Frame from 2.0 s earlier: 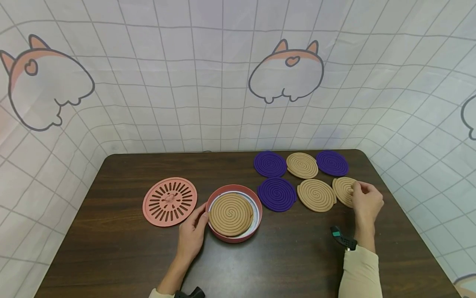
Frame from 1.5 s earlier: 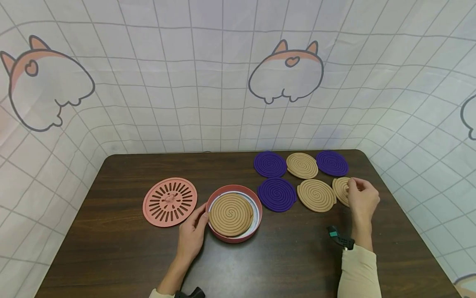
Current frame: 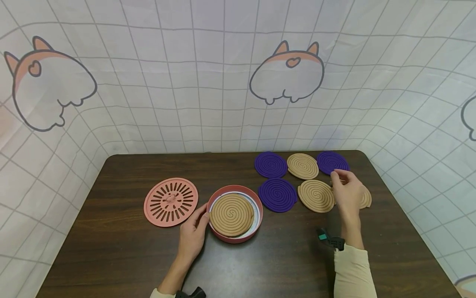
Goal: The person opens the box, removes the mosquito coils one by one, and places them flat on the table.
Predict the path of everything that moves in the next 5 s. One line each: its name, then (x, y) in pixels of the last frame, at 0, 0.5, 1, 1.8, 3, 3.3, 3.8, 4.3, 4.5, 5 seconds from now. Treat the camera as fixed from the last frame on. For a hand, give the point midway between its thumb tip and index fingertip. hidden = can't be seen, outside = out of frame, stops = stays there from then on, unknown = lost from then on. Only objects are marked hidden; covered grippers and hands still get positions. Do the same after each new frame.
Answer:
right hand: (329, 170) (323, 170) (320, 170) (312, 171) (299, 170) (296, 170) stops

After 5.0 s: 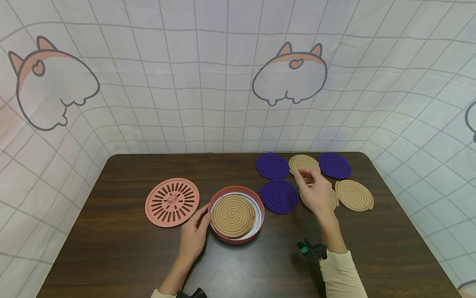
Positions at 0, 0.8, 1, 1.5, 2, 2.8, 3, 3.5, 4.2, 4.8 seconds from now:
right hand: (294, 172) (278, 177) (272, 179) (260, 185) (250, 193) (241, 203) stops

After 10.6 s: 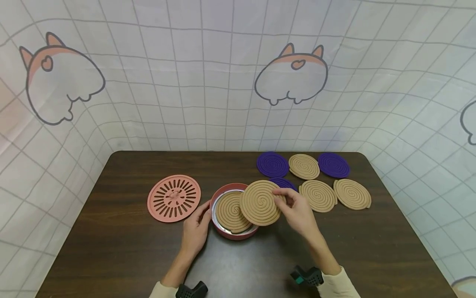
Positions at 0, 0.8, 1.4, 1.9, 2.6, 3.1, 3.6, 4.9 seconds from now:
tan spiral mosquito coil: (261, 203) (283, 206) (289, 215) (288, 224) (287, 230) stops
right hand: (272, 194) (293, 198) (300, 207) (298, 214) (296, 222) (297, 223) (300, 223) (296, 211)

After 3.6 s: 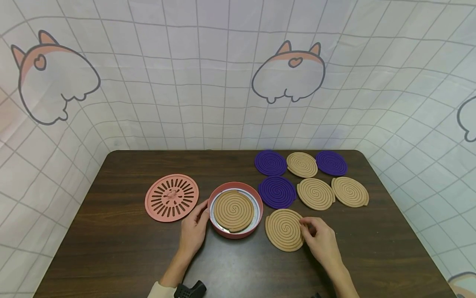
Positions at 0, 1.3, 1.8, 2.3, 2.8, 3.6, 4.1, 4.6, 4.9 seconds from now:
right hand: (298, 221) (294, 209) (286, 200) (279, 195) (269, 193) (252, 192) (244, 195) (240, 197) (239, 197)

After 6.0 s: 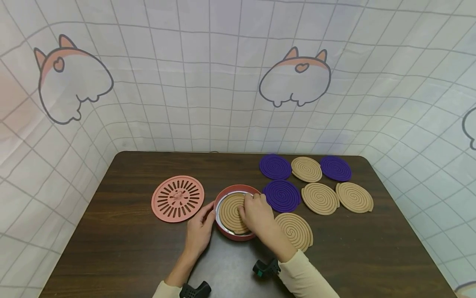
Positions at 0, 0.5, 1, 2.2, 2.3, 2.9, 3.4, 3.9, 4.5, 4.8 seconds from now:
tan spiral mosquito coil: (239, 214) (239, 214) (239, 214) (238, 211) (238, 211) (237, 213) (237, 214) (237, 214) (241, 208) (245, 205)
right hand: (243, 203) (244, 201) (245, 199) (248, 196) (248, 196) (247, 195) (243, 199) (242, 201) (248, 198) (254, 196)

